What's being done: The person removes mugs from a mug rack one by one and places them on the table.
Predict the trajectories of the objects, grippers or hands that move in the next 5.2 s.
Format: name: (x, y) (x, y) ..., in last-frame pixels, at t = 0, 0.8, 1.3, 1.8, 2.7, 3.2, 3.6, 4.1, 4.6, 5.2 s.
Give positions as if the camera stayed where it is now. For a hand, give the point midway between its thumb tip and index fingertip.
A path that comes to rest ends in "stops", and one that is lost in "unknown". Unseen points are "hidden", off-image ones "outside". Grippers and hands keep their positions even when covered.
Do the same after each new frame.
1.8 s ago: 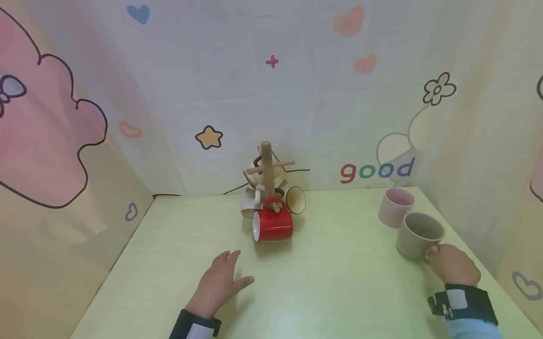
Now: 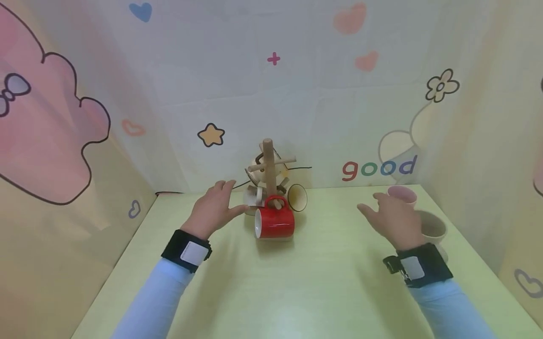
wooden mug rack: (271, 176) (271, 176) (270, 177) (271, 178) (274, 178) (274, 178) (273, 159) (273, 158) (273, 159) (272, 163)
cream patterned mug with brown handle: (260, 173) (260, 173) (260, 173) (261, 173) (261, 161) (260, 172) (260, 172) (256, 171) (255, 173) (256, 177)
left hand: (247, 195) (258, 171) (259, 174) (260, 176) (272, 181) (257, 167) (255, 150) (265, 154) (265, 156) (259, 157)
right hand: (364, 200) (307, 178) (292, 166) (293, 167) (295, 162) (297, 164) (274, 177) (271, 180) (268, 180) (278, 181)

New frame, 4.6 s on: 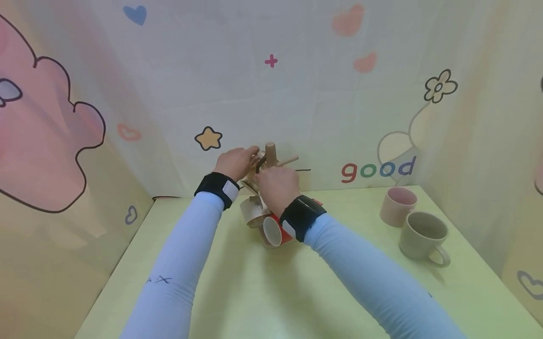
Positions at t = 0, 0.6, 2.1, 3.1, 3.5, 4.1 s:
wooden mug rack: (271, 162) (270, 166) (272, 176) stops
cream patterned mug with brown handle: (253, 176) (254, 180) (258, 187) stops
left hand: (263, 158) (257, 160) (258, 169) (258, 172) (255, 172) (244, 177)
right hand: (267, 183) (277, 184) (292, 164) (292, 163) (292, 163) (303, 167)

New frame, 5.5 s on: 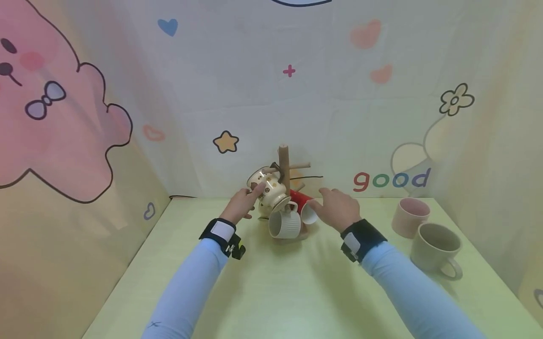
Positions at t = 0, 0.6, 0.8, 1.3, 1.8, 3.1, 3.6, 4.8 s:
cream patterned mug with brown handle: (269, 189) (269, 189) (269, 189) (269, 187) (262, 187) (241, 196) (242, 209) (275, 243)
left hand: (263, 187) (270, 186) (270, 184) (269, 183) (263, 182) (243, 190) (245, 204) (278, 234)
right hand: (317, 196) (320, 198) (321, 198) (323, 200) (322, 203) (321, 220) (325, 233) (323, 258)

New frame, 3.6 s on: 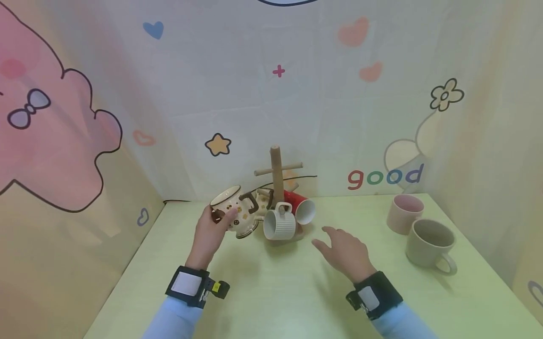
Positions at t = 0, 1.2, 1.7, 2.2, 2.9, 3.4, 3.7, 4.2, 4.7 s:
cream patterned mug with brown handle: (235, 212) (269, 245) (291, 259) (297, 264) (298, 264) (296, 265) (298, 266) (319, 265) (363, 267)
left hand: (238, 206) (272, 236) (293, 251) (298, 256) unknown
right hand: (320, 233) (318, 259) (308, 269) (307, 275) (308, 277) (309, 276) (312, 275) (332, 273) (372, 276)

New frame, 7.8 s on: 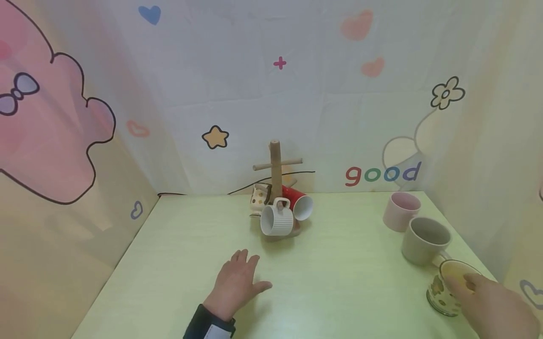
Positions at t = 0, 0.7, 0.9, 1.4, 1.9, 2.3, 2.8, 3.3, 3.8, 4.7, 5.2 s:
left hand: (268, 266) (261, 257) (258, 252) (254, 235) (254, 212) (257, 199) (262, 192) (266, 191) (263, 190) (260, 193) (259, 195)
right hand: (446, 269) (377, 254) (366, 253) (342, 247) (321, 235) (302, 221) (286, 213) (282, 210) (283, 214) (290, 208) (294, 203)

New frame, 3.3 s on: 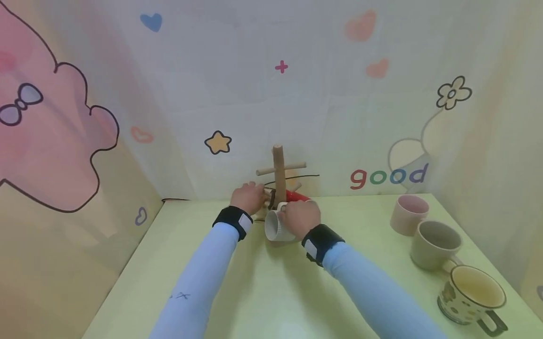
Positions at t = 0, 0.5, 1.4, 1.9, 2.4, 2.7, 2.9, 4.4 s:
left hand: (270, 196) (266, 194) (263, 198) (262, 200) (264, 202) (267, 205) (271, 205) (259, 186)
right hand: (286, 215) (287, 218) (294, 212) (298, 207) (301, 203) (303, 202) (304, 200) unknown

